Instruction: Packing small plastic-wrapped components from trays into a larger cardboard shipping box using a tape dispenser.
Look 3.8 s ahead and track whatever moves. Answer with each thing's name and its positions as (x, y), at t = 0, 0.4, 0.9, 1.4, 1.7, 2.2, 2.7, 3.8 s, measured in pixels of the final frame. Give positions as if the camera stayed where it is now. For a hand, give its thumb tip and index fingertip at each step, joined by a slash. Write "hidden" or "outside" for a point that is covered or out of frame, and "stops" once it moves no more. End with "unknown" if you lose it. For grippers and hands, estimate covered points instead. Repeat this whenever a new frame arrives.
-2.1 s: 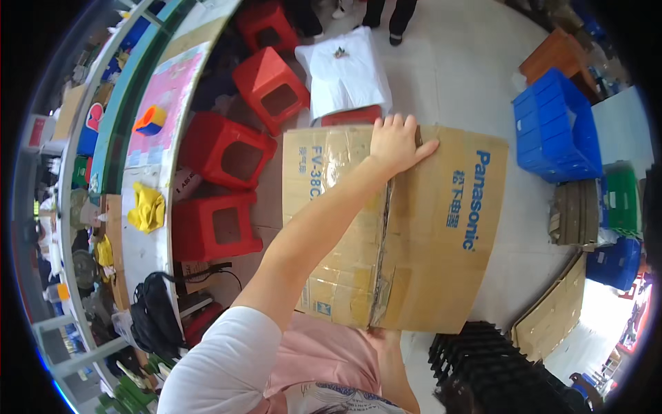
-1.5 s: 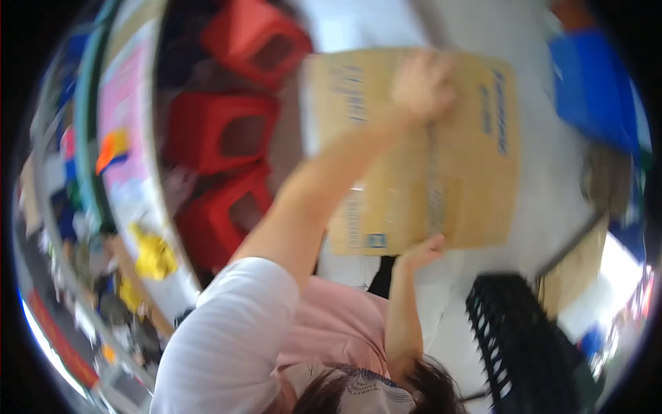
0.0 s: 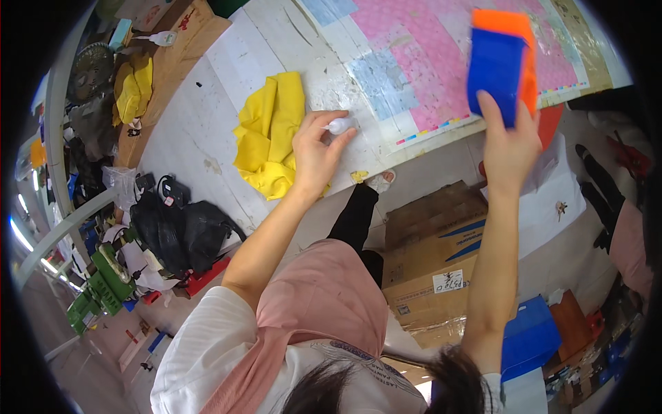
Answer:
blue and orange tape dispenser: (502, 67) (507, 290) (428, 369) (445, 349) (460, 350) (497, 374) (528, 358) (497, 360)
left hand: (353, 133)/(345, 118) (356, 165)/(320, 132) (461, 372)/(463, 355) (474, 339)/(471, 336) (544, 279)/(539, 271) (517, 258)/(510, 252) (505, 251)/(507, 234) (495, 290)/(519, 272)
right hand: (486, 98)/(499, 100) (476, 312)/(483, 303) (408, 385)/(416, 382) (426, 370)/(431, 363) (447, 372)/(449, 364) (506, 397)/(485, 394) (538, 375)/(519, 377) (490, 378)/(483, 372)

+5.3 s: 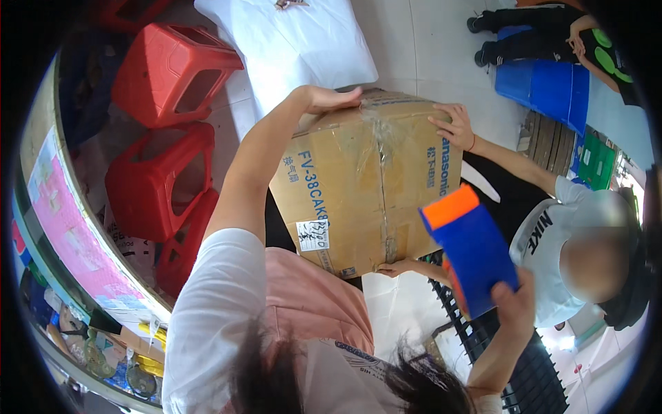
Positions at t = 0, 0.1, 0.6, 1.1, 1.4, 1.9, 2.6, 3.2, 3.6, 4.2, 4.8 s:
blue and orange tape dispenser: (469, 250) (451, 264) (397, 244) (404, 329) (384, 299) (366, 271) (349, 268) (374, 328) (375, 336) (394, 272) (451, 126)
left hand: (360, 90)/(358, 106) (380, 92)/(370, 110) (401, 136)/(394, 102) (373, 119)/(382, 81) (372, 175)/(388, 148) (350, 256)/(370, 247) (337, 230)/(343, 218) (400, 326)/(406, 316) (397, 341)/(392, 328) (216, 196)/(225, 195) (237, 137)/(248, 135)
right hand: (502, 286)/(492, 268) (474, 301)/(465, 283) (402, 270)/(402, 262) (411, 347)/(407, 339) (389, 315)/(388, 310) (366, 286)/(366, 280) (348, 268)/(344, 273) (367, 349)/(373, 342) (373, 357)/(382, 345) (422, 305)/(419, 279) (493, 156)/(492, 137)

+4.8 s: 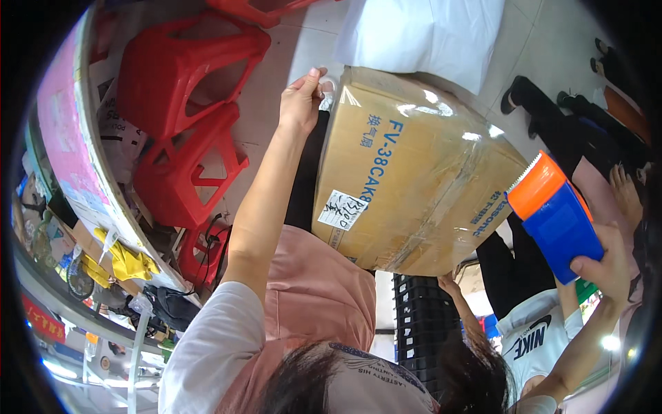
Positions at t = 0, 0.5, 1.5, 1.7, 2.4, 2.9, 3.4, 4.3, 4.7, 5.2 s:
blue and orange tape dispenser: (554, 215) (532, 217) (538, 258) (521, 252) (558, 251) (555, 262) (552, 227) (531, 192) (540, 208) (501, 179)
left hand: (315, 67)/(326, 71) (360, 85)/(337, 74) (341, 76)/(320, 68) (348, 57)/(333, 57) (377, 50)/(343, 36) (387, 59)/(349, 51) (334, 60)/(315, 60) (470, 173)/(486, 145) (501, 197)/(517, 178) (475, 158)/(475, 138)
right hand: (575, 270)/(572, 245) (547, 262)/(550, 242) (549, 301)/(558, 276) (530, 297)/(539, 265) (567, 257)/(562, 236) (559, 287)/(562, 256) (560, 262)/(563, 244) (538, 210)/(534, 198) (542, 222)/(541, 211) (491, 187)/(497, 175)

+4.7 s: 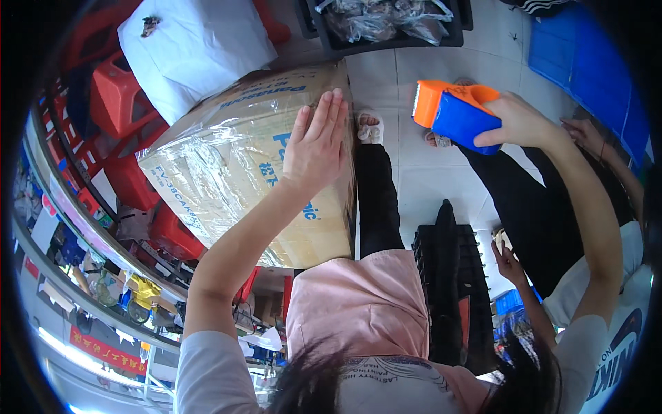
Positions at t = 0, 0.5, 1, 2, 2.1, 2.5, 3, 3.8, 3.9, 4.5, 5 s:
blue and orange tape dispenser: (458, 116) (412, 108) (435, 187) (430, 224) (429, 224) (421, 241) (327, 301) (282, 297) (280, 295) (257, 330) (252, 304)
left hand: (339, 142)/(340, 102) (351, 106)/(338, 84) (140, 120)/(152, 121) (259, 96)/(264, 93) (266, 90)/(264, 87) (228, 70)/(231, 65) (258, 325)/(253, 306) (239, 286)/(246, 280) (238, 285)/(245, 280) (171, 200)/(178, 201) (206, 163)/(199, 165)
right hand: (472, 139)/(473, 120) (399, 127)/(405, 106) (430, 191)/(440, 190) (427, 226)/(435, 223) (424, 228)/(432, 226) (421, 262)/(428, 251) (337, 329)/(338, 315) (296, 326)/(288, 310) (294, 325)/(287, 308) (265, 370)/(279, 353) (256, 349)/(265, 331)

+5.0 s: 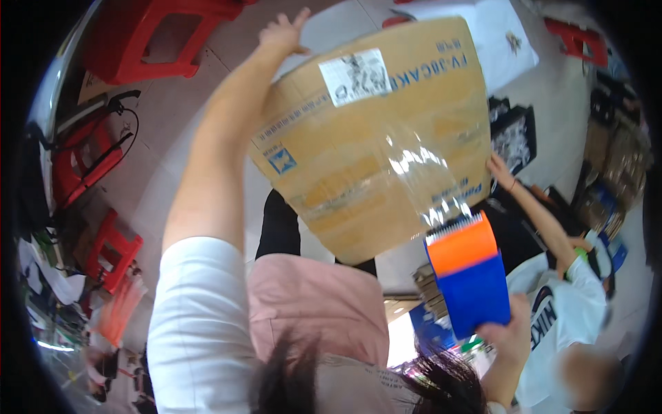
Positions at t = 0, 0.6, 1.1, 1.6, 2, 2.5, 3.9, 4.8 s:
blue and orange tape dispenser: (469, 274) (447, 296) (418, 234) (427, 251) (372, 327) (352, 342) (403, 327) (358, 263)
left hand: (317, 37)/(297, 23) (318, 15)/(302, 29) (405, 227)/(421, 214) (369, 235)/(363, 225) (387, 301)/(388, 290) (205, 80)/(204, 92) (226, 50)/(228, 62) (331, 250)/(356, 244)
right hand: (472, 334)/(480, 307) (452, 319)/(454, 306) (423, 252)/(425, 241) (424, 263)/(426, 261) (368, 362)/(388, 348) (347, 386)/(360, 361) (404, 355)/(411, 337) (343, 258)/(343, 258)

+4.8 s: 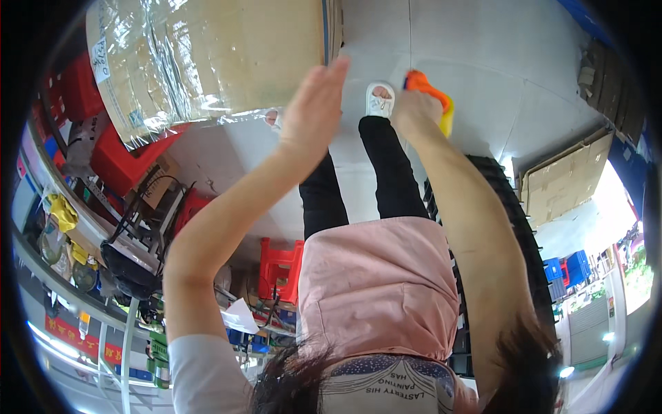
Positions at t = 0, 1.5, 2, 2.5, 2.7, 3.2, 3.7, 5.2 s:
Panasonic cardboard box: (212, 57) (212, 57) (212, 57) (212, 57) (212, 57) (166, 17) hidden outside
blue and orange tape dispenser: (428, 99) (439, 192) (398, 200) (402, 231) (406, 236) (391, 232) (387, 215) (396, 217)
left hand: (327, 108)/(342, 72) (150, 98)/(156, 83) (147, 103)/(153, 88) (234, 84)/(245, 86) (272, 101)/(269, 97) (347, 62)/(349, 51) (190, 34)/(178, 32) (271, 11)/(250, 9)
right hand: (399, 107)/(405, 108) (436, 196)/(449, 199) (395, 202)/(411, 204) (403, 236)/(407, 237) (406, 239)/(408, 241) (389, 238)/(389, 237) (386, 218)/(386, 218) (393, 222)/(394, 224)

